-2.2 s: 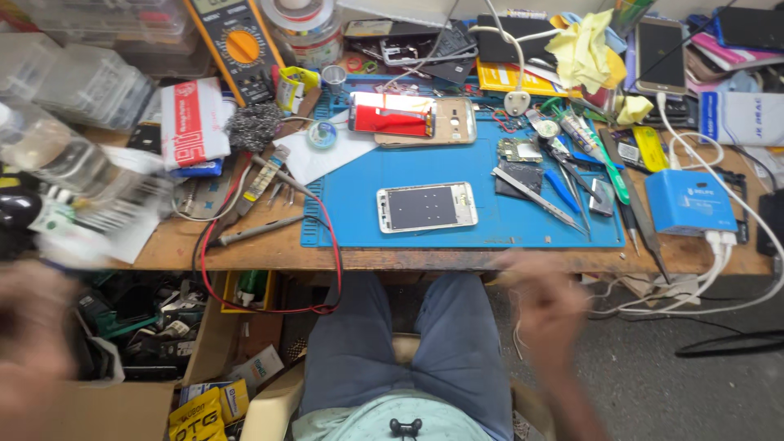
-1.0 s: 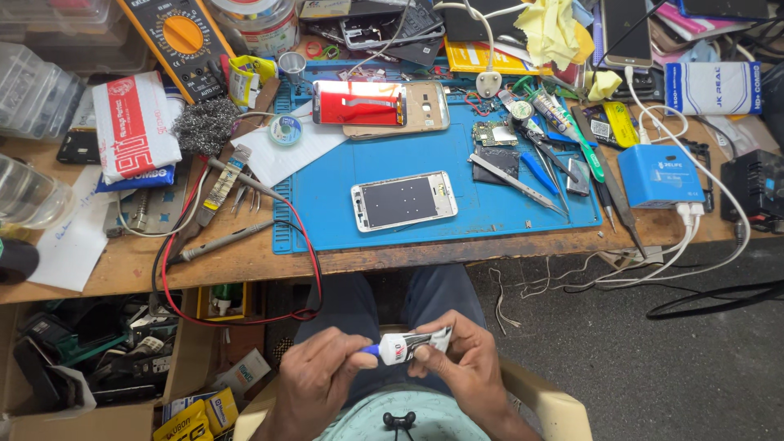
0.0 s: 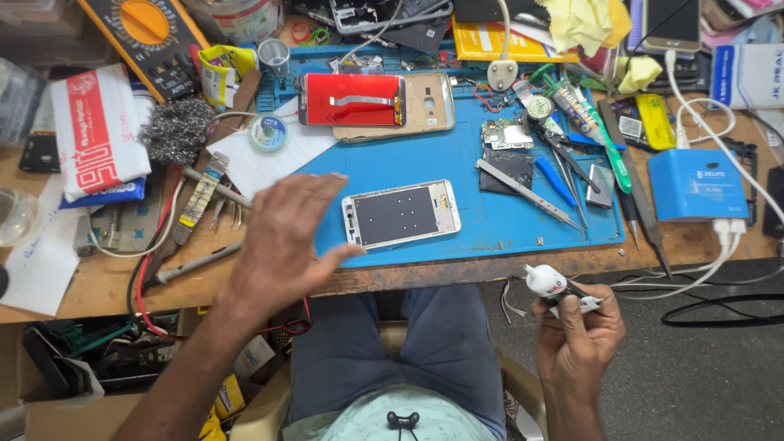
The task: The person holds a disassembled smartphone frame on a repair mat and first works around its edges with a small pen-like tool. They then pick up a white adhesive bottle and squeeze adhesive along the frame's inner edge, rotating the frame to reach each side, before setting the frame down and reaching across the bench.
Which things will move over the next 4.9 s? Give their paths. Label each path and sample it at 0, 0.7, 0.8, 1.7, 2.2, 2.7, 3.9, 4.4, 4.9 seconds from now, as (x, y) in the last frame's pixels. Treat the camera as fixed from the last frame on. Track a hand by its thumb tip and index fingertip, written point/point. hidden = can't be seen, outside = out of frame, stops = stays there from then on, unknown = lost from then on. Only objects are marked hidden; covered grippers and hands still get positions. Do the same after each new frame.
white and black adhesive tube: (561, 290) (483, 306) (518, 334) (416, 198) stops
left hand: (354, 242)/(336, 177) (360, 261)/(350, 191) (361, 263)/(349, 193) (373, 260)/(355, 167) (379, 259)/(357, 162) (380, 258)/(358, 163) (379, 262)/(376, 225) (380, 262)/(375, 227) unknown
right hand: (571, 296)/(574, 290) (493, 305)/(478, 268) (531, 320)/(514, 298) (412, 203)/(419, 185) (408, 202)/(415, 186) (408, 202)/(417, 185) stops

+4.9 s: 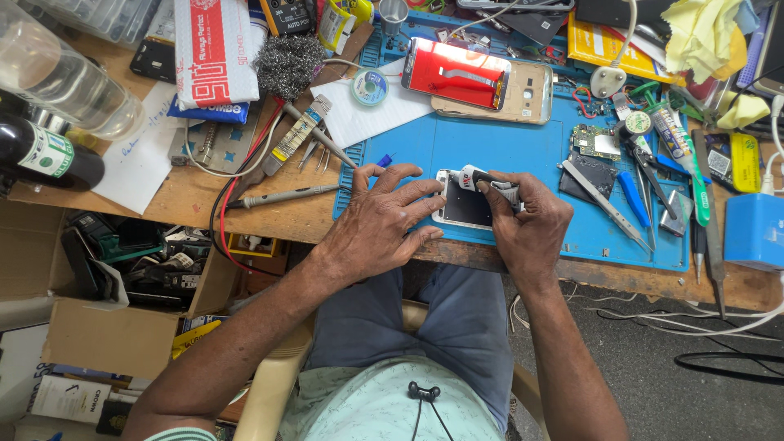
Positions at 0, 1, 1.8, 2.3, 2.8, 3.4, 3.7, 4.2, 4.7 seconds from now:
right hand: (481, 185)/(494, 175) (495, 186)/(503, 171) (487, 187)/(495, 174) (488, 186)/(493, 174) (490, 185)/(498, 175) (493, 183)/(504, 175) (499, 185)/(506, 168) (500, 187)/(504, 175) (501, 183)/(510, 177)

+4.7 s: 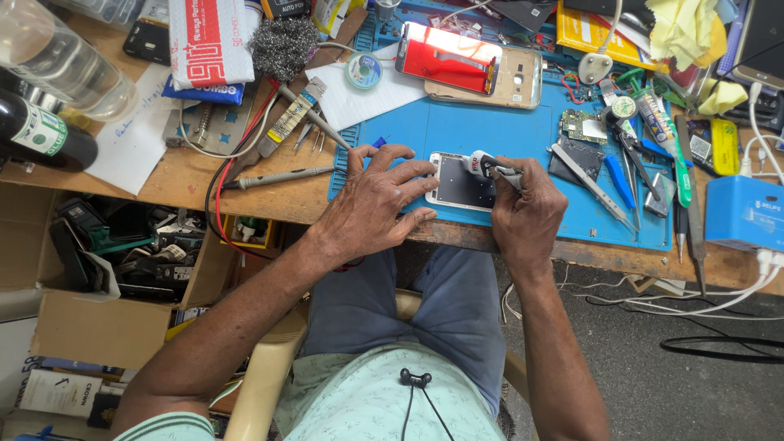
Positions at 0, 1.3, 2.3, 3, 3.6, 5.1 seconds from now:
white smartphone frame: (473, 186) (476, 183) (476, 183) (476, 184) (485, 201) (485, 202)
white and black adhesive tube: (494, 168) (504, 168) (511, 169) (516, 171) (515, 192) (523, 191)
left hand: (429, 218)/(434, 184) (435, 211)/(426, 143) (434, 211)/(426, 143) (432, 210)/(425, 144) (457, 246)/(437, 184) (458, 247)/(439, 185)
right hand: (493, 168)/(501, 162) (500, 164)/(511, 162) (508, 165)/(517, 164) (514, 167)/(523, 165) (512, 195)/(522, 184) (518, 190)/(526, 184)

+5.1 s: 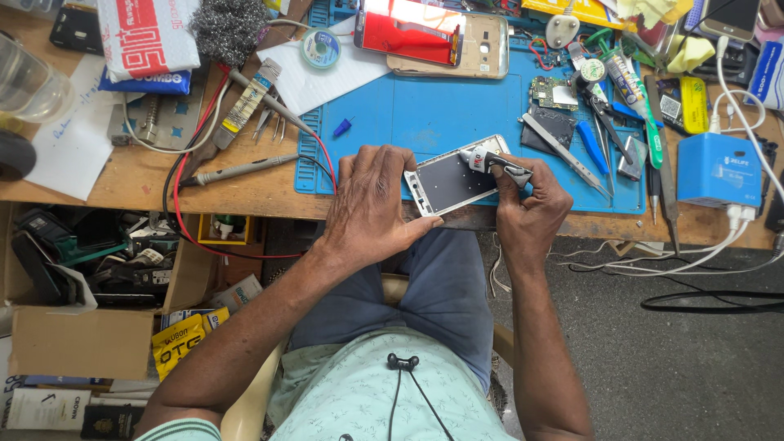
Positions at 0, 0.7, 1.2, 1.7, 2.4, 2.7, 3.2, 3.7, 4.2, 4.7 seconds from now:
white and black adhesive tube: (497, 165) (500, 165) (504, 165) (507, 163) (511, 161) (514, 160) (517, 161) (522, 162) stops
right hand: (493, 165)/(501, 157) (497, 164)/(503, 157) (500, 163)/(508, 155) (504, 161)/(511, 156) (507, 160)/(515, 157) (510, 159)/(518, 156) (514, 157)/(522, 156) (517, 157)/(527, 156) stops

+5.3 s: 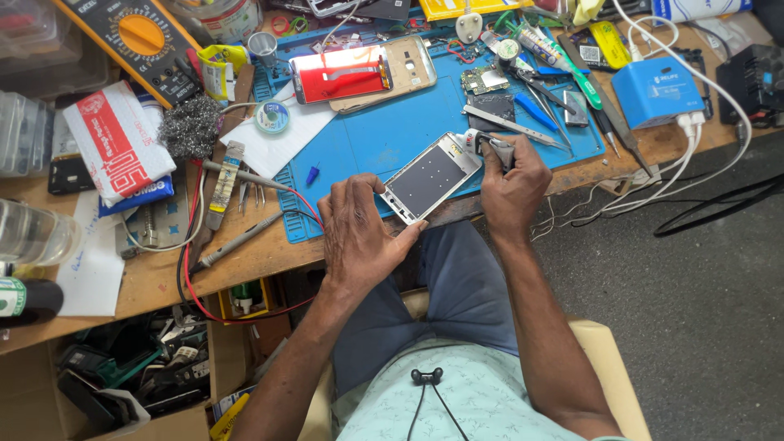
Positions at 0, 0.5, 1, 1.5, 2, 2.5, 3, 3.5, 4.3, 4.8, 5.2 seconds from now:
white and black adhesive tube: (489, 146) (460, 172) (438, 180) (438, 179) (444, 176) (446, 175) (449, 173) (436, 185) stops
right hand: (482, 143)/(491, 141) (461, 171)/(465, 160) (436, 183)/(439, 169) (435, 181)/(439, 169) (438, 178)/(443, 168) (440, 178)/(446, 169) (444, 174)/(450, 166) (431, 188)/(434, 175) stops

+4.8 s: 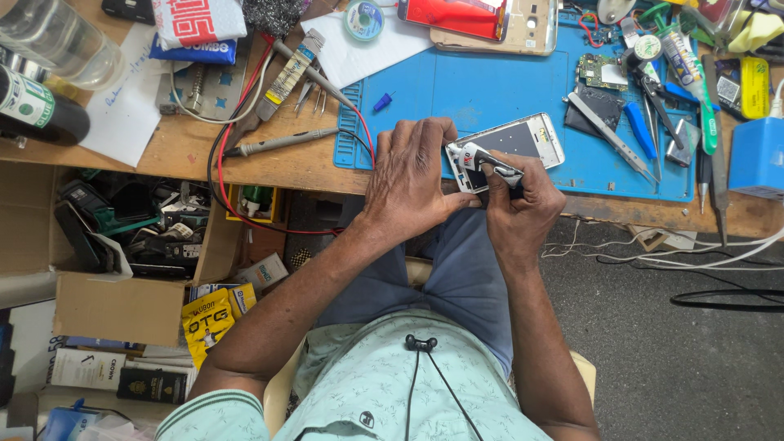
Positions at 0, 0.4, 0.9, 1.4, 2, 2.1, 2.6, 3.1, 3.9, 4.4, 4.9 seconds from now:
white and black adhesive tube: (491, 165) (494, 166) (495, 169) (494, 174) (494, 181) (494, 181) (497, 183) (501, 188) (506, 192) (503, 173) (511, 169)
left hand: (476, 207)/(452, 134) (475, 208)/(452, 136) (471, 209)/(448, 137) (467, 208)/(446, 137) (463, 204)/(445, 136) (463, 203)/(445, 135) (467, 204)/(446, 136) (469, 205)/(448, 138) (467, 204)/(448, 146) (464, 203)/(441, 157) (465, 202)/(442, 154)
right hand: (484, 166)/(495, 153) (486, 166)/(496, 155) (488, 168)/(497, 160) (486, 173)/(495, 165) (487, 181)/(496, 173) (487, 180)/(496, 174) (489, 183)/(498, 176) (493, 187)/(503, 178) (499, 190)/(506, 182) (496, 177)/(505, 163) (503, 173)/(515, 162)

